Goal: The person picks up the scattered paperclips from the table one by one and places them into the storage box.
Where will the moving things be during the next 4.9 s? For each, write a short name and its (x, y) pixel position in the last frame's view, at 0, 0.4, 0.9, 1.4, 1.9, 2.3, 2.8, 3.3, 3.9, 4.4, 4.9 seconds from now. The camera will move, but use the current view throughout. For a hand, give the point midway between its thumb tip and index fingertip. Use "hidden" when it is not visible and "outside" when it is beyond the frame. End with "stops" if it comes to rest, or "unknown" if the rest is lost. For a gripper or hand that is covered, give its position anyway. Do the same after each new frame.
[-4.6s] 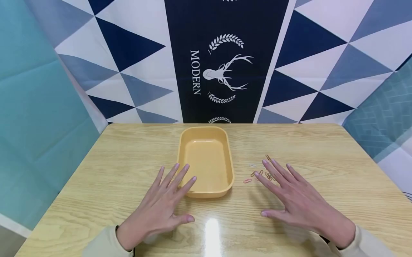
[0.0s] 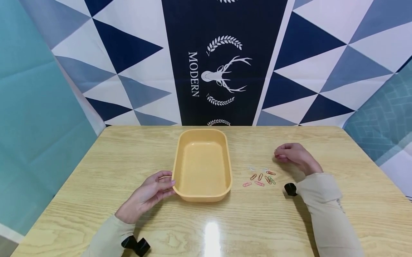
red paperclip: hidden (270, 148) (250, 149) (228, 151) (208, 155) (208, 155) (205, 154) (197, 176) stops
right hand: (280, 152) (275, 149) (257, 149) (233, 148) (214, 153) (213, 154) (213, 153) (213, 153) (218, 149) (244, 146) (267, 151)

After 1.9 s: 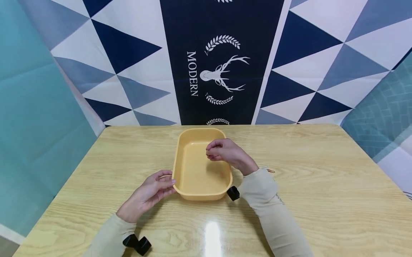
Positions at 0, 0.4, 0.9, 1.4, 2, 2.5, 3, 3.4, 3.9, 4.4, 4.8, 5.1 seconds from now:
red paperclip: (208, 153) (207, 154) (204, 153) (196, 175) stops
red paperclip: (271, 171) (271, 171) (271, 171) (271, 171) (271, 171) (271, 171) (271, 171) (271, 171) (271, 171) (271, 171) (276, 165) (277, 164)
right hand: (214, 152) (213, 153) (212, 152) (212, 152) (218, 148) (243, 145) (266, 149) (273, 151) (277, 163) (279, 167) (284, 165) (285, 165)

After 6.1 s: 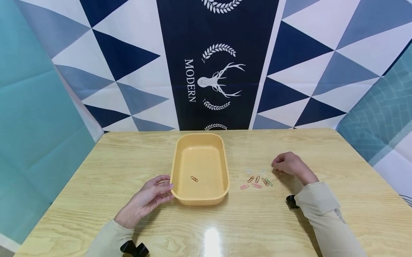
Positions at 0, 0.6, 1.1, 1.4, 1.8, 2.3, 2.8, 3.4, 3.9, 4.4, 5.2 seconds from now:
red paperclip: (273, 168) (271, 169) (263, 167) (253, 165) (239, 164) (216, 165) (201, 168) (202, 168) (201, 169) (198, 173) (198, 173)
right hand: (280, 166) (278, 166) (268, 162) (260, 162) (246, 160) (223, 161) (206, 163) (208, 163) (207, 164) (208, 160) (236, 148)

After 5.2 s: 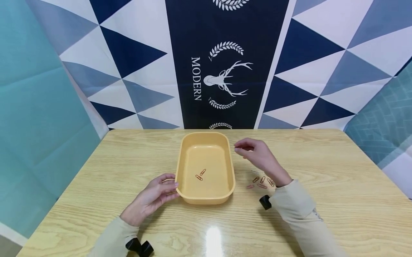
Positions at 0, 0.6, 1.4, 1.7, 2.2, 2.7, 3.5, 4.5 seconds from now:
white paperclip: (266, 172) (266, 172) (266, 172) (268, 173) (271, 173) (272, 172) (273, 167) (269, 159)
right hand: (242, 148) (269, 155) (275, 169) (277, 171) (279, 171) (279, 171) (280, 164) (274, 155)

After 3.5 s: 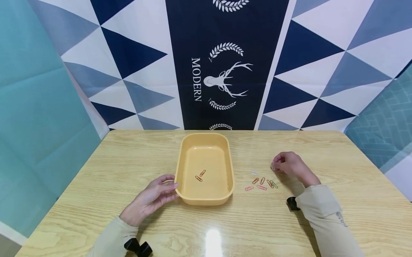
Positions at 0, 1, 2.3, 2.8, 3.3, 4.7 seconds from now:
white paperclip: (272, 168) (268, 160) (227, 164) (220, 167) (218, 169) (213, 176)
right hand: (280, 165) (274, 156) (231, 159) (224, 163) (223, 163) (236, 150)

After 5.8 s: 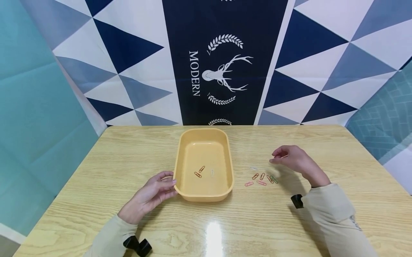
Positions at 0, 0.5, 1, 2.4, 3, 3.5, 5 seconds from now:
green paperclip: (274, 179) (274, 179) (278, 179) (276, 165) (267, 163) (252, 167) (219, 173)
right hand: (278, 159) (281, 171) (282, 175) (283, 163) (271, 158) (258, 162) (224, 169)

